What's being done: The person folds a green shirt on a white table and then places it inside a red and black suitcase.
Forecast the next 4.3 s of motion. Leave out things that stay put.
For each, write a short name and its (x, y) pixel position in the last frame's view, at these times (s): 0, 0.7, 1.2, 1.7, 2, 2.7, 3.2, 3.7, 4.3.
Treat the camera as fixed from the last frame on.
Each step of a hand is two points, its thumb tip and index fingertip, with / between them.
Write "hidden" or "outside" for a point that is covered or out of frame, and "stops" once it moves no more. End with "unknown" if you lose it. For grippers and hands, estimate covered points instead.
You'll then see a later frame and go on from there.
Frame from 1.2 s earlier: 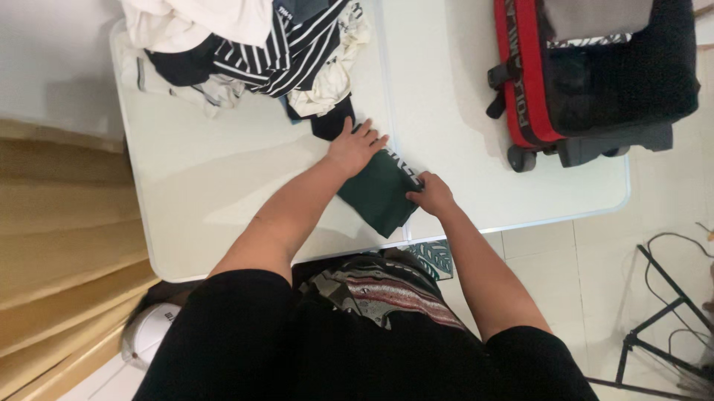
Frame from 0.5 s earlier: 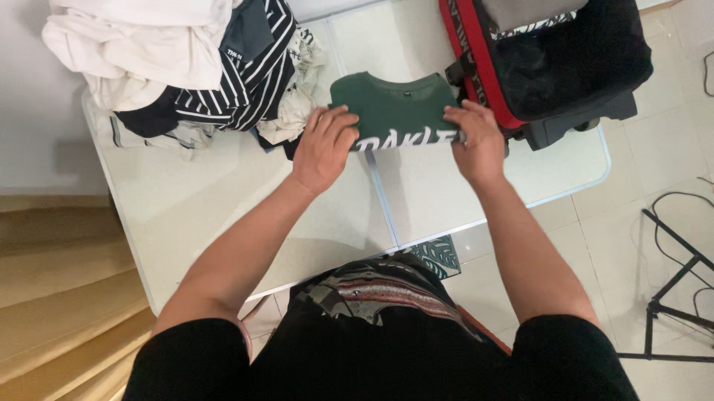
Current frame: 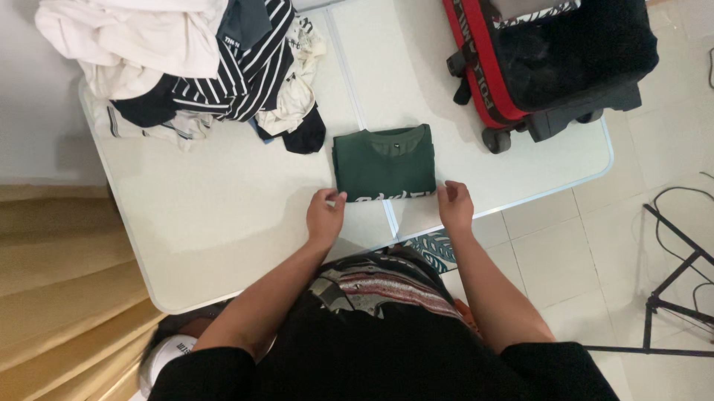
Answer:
green folded T-shirt: (384, 164) (381, 170) (379, 171) (378, 182) (377, 182) (402, 193) (408, 187) stops
left hand: (344, 195)/(333, 192) (348, 191)/(339, 190) (339, 195)/(334, 199) (342, 207)/(330, 203) (332, 195)/(314, 189) (376, 207)/(356, 208) (380, 199)/(356, 197) (370, 203)/(362, 210) (370, 202)/(363, 211)
right hand: (438, 189)/(447, 183) (430, 176)/(434, 179) (425, 170)/(433, 169) (426, 172)/(439, 167) (424, 169)/(437, 165) (436, 178)/(446, 173) (442, 179)/(447, 175) (454, 172)/(460, 168) (453, 170)/(458, 168)

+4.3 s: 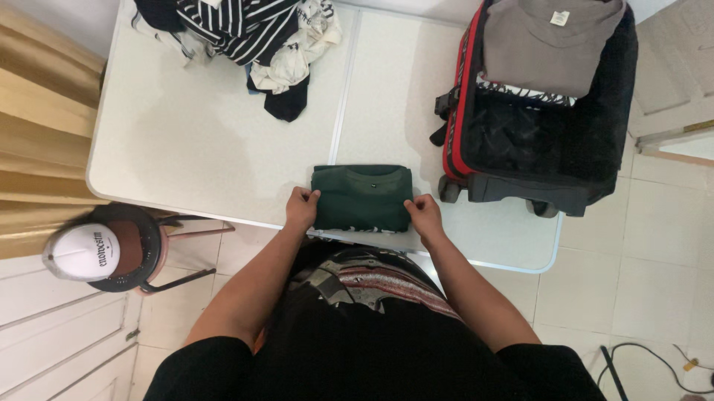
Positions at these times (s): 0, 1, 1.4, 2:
green folded T-shirt: (361, 198) (355, 200) (425, 129) (588, 39)
left hand: (318, 190)/(309, 196) (329, 195)/(317, 191) (384, 126)/(371, 115) (530, 30)/outside
right hand: (405, 200)/(413, 202) (383, 204)/(395, 196) (471, 136)/(488, 115) (635, 55)/(684, 37)

